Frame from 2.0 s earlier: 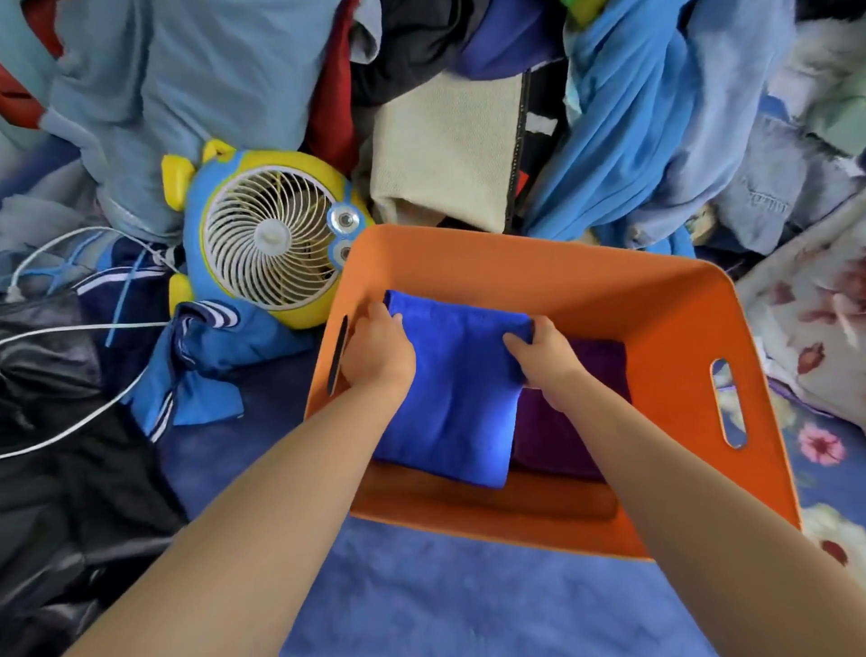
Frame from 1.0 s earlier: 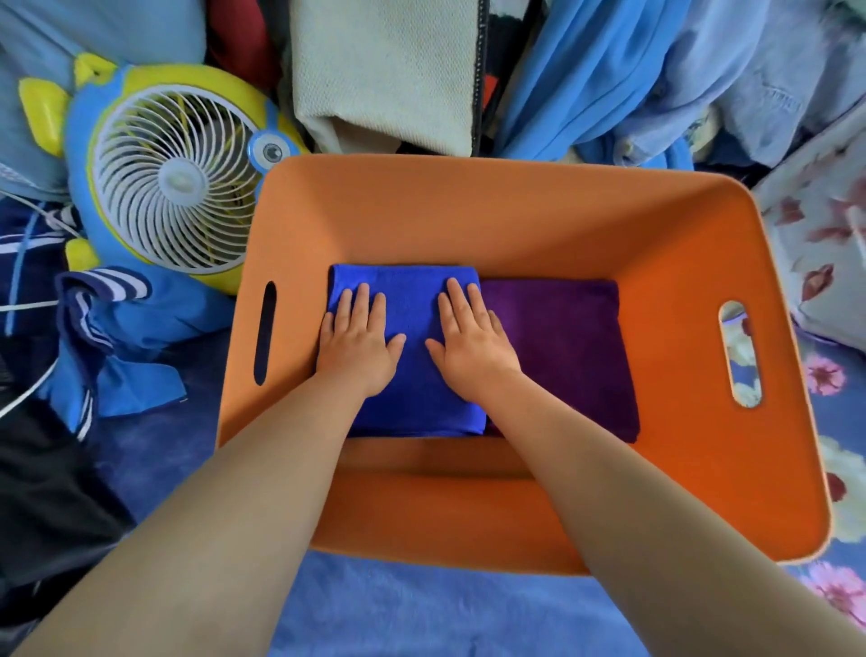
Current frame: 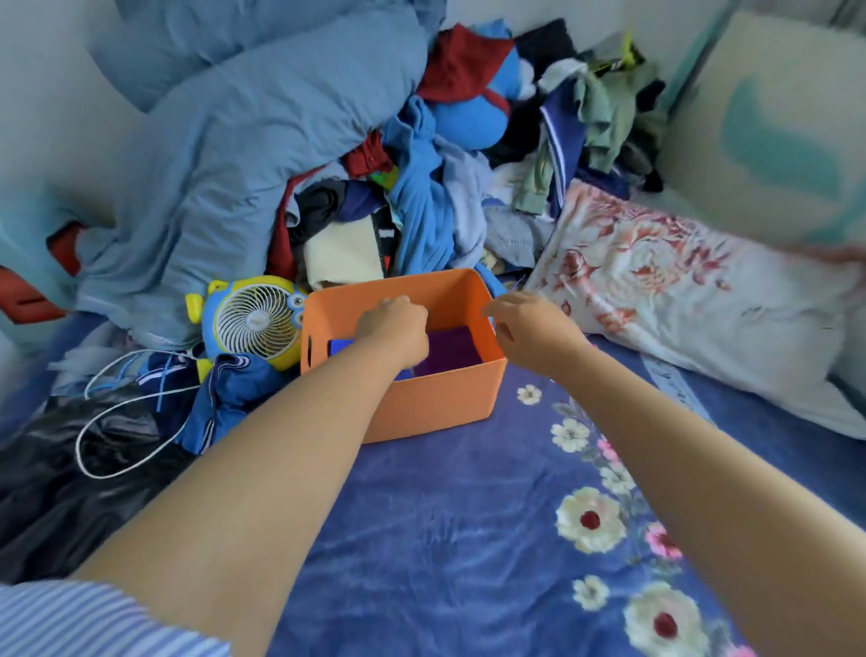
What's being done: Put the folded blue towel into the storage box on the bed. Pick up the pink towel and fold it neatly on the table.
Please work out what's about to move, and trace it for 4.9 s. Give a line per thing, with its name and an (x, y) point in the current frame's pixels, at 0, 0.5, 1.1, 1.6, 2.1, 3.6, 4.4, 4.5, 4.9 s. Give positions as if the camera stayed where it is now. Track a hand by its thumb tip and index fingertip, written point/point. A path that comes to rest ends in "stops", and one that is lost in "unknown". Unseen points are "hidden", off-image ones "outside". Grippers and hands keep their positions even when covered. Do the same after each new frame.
left hand: (413, 326)/(415, 320) outside unknown

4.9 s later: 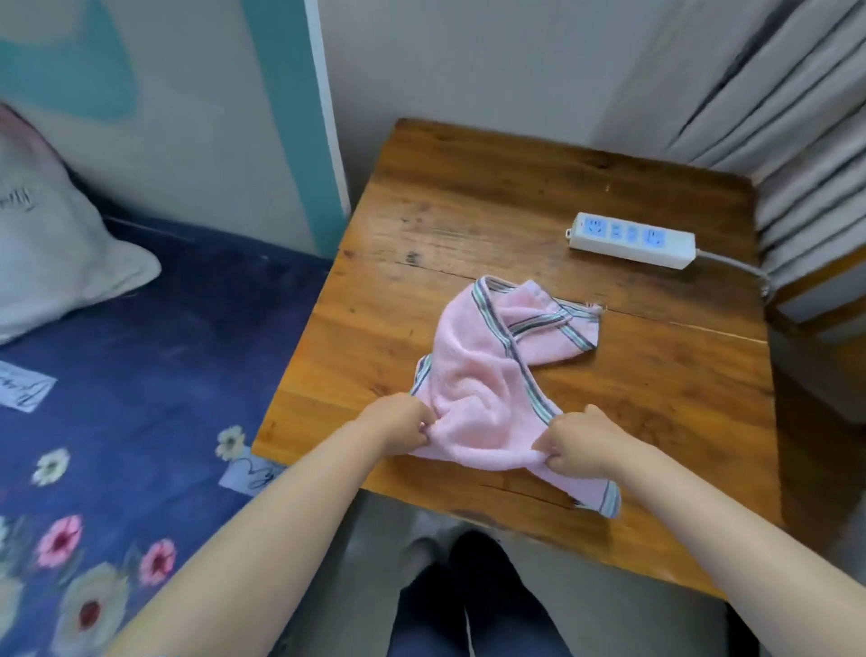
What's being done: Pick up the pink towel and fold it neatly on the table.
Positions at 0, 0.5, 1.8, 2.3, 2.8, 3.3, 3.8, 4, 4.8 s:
pink towel with striped border: (498, 382) (488, 402) (492, 388) (523, 345) (502, 403) (500, 411) (506, 405) (502, 376) outside
left hand: (418, 432)/(409, 448) (406, 400)/(399, 398) (435, 416)/(426, 432) (441, 260)/(436, 265) (429, 423)/(409, 442) (391, 429)/(384, 442) (404, 372)/(404, 405) (387, 282)/(398, 294) outside
right hand: (553, 455)/(560, 471) (504, 350)/(511, 351) (607, 438)/(591, 437) (685, 313)/(668, 301) (637, 477)/(636, 477) (632, 475)/(625, 479) (646, 433)/(632, 440) (657, 326)/(648, 331) outside

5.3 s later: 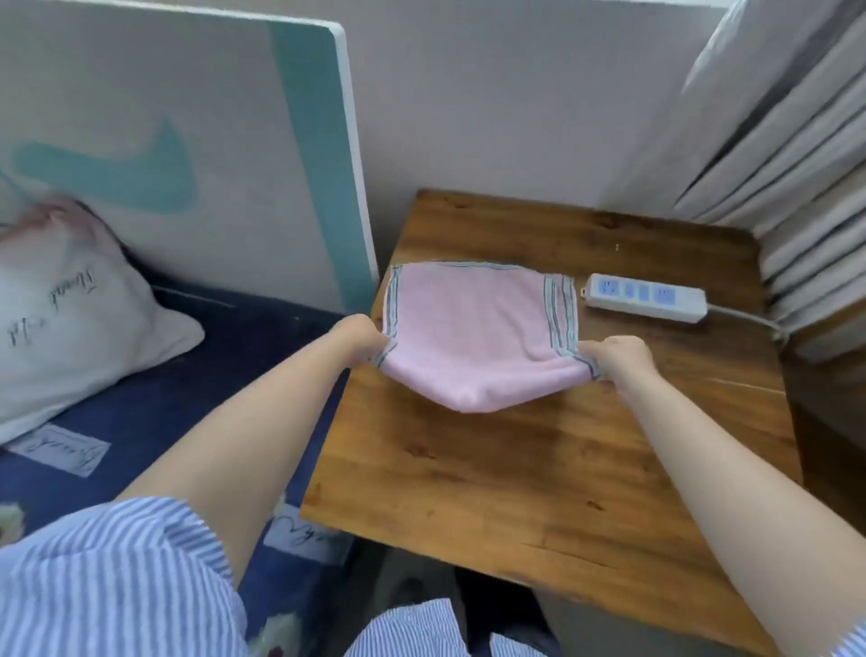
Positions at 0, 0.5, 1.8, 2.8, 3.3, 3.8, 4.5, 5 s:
pink towel with striped border: (476, 333) (468, 443) (469, 458) (470, 460) (467, 455) (461, 433) (520, 86) (494, 240)
left hand: (386, 339)/(375, 360) (338, 508)/(333, 521) (440, 334)/(451, 324) (410, 339)/(407, 347) (406, 334)/(403, 339) (389, 305)/(382, 309) outside/(353, 2) (357, 52)/(365, 48)
right hand: (577, 344)/(583, 361) (589, 562)/(593, 576) (526, 364)/(521, 362) (575, 367)/(565, 367) (566, 357)/(563, 356) (581, 336)/(581, 339) (764, 8)/outside (720, 76)/(695, 76)

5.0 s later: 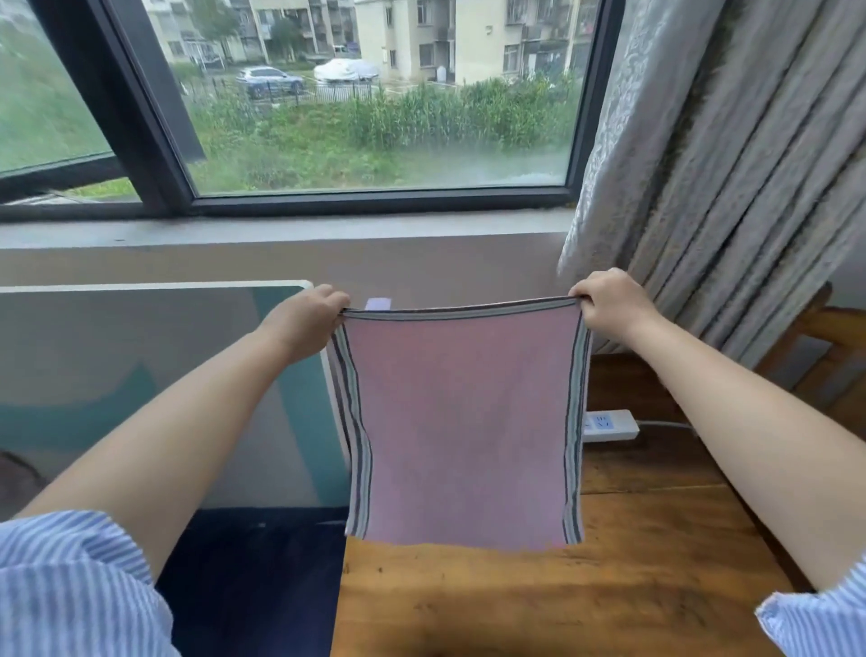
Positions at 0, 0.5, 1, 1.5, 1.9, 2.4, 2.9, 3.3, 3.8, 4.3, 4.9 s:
pink towel with striped border: (464, 423) (444, 372) (445, 488) (451, 545) (450, 544) (450, 544) (452, 552) (456, 538) stops
left hand: (334, 310)/(337, 304) (321, 353)/(333, 345) (348, 562)/(353, 564) outside (389, 522)/(397, 518) (410, 498)/(402, 478) (421, 471)/(413, 448) (428, 470)/(414, 449) (443, 484)/(432, 459) (442, 499)/(431, 469) (460, 536)/(445, 524)
right hand: (584, 295)/(568, 293) (562, 344)/(553, 341) (563, 560)/(547, 557) outside/(553, 651) (510, 541)/(503, 531) (463, 495)/(464, 463) (514, 443)/(515, 448) (517, 434)/(509, 418) (476, 507)/(476, 471) (521, 480)/(521, 487) (531, 477)/(537, 472)

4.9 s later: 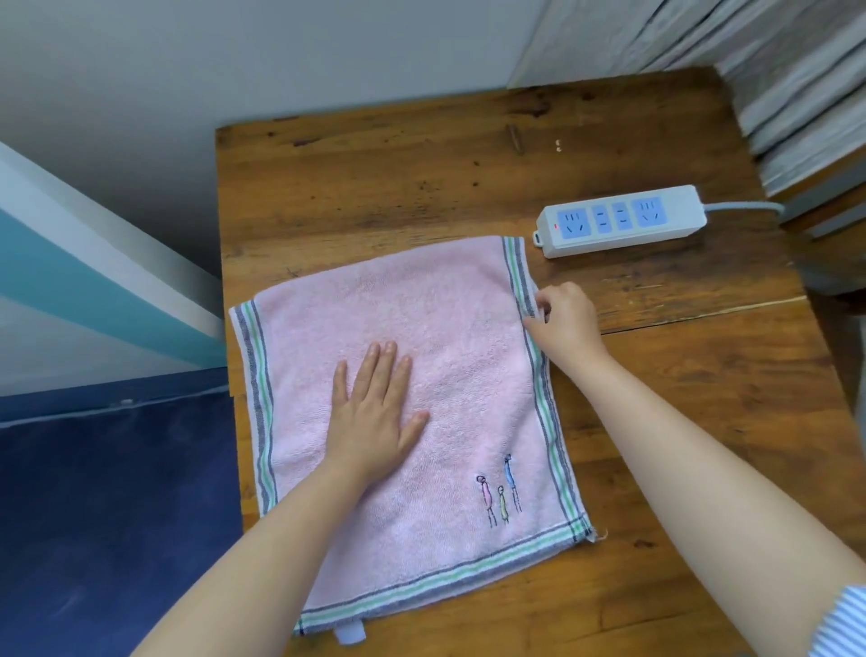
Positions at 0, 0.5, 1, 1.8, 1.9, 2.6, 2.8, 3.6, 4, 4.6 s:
pink towel with striped border: (413, 423) (413, 423) (413, 423) (415, 423) (415, 429) (434, 509) (437, 517) (430, 498) stops
left hand: (419, 420)/(394, 391) (349, 334)/(323, 290) (323, 311)/(306, 268) (242, 303)/(250, 311) (228, 329)/(240, 327) (223, 631)/(250, 623) outside (375, 504)/(369, 459) (366, 483)/(331, 427) (332, 480)/(293, 438)
right hand: (526, 314)/(534, 302) (471, 358)/(482, 308) (426, 293)/(425, 245) (523, 241)/(522, 246) (537, 251)/(534, 252) (648, 510)/(627, 511) (657, 557)/(636, 556) (495, 473)/(471, 433) (476, 435)/(474, 381) (554, 482)/(591, 430)

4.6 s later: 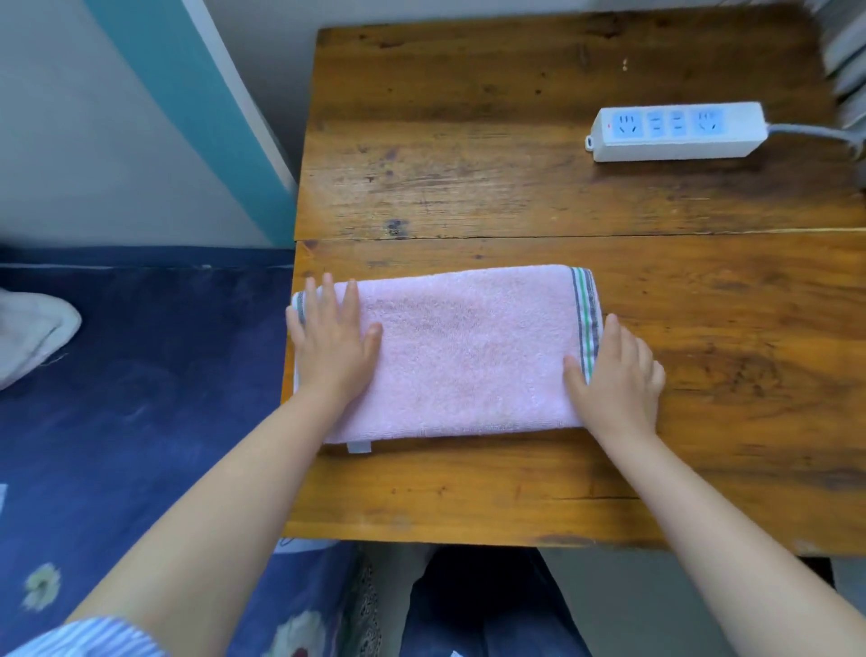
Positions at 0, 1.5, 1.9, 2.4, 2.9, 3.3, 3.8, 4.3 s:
pink towel with striped border: (449, 352) (542, 340) (514, 366) (481, 373) (467, 380) stops
left hand: (368, 317)/(341, 277) (570, 214)/(590, 200) (458, 282)/(461, 270) (369, 352)/(385, 348) (415, 371)/(398, 333) (435, 385)/(387, 350) (504, 434)/(492, 406) (511, 456)/(494, 391)
right hand: (569, 357)/(613, 317) (699, 285)/(691, 282) (569, 400)/(551, 378) (457, 465)/(446, 464) (507, 334)/(487, 305) (451, 339)/(430, 301) (568, 413)/(548, 390) (560, 400)/(542, 403)

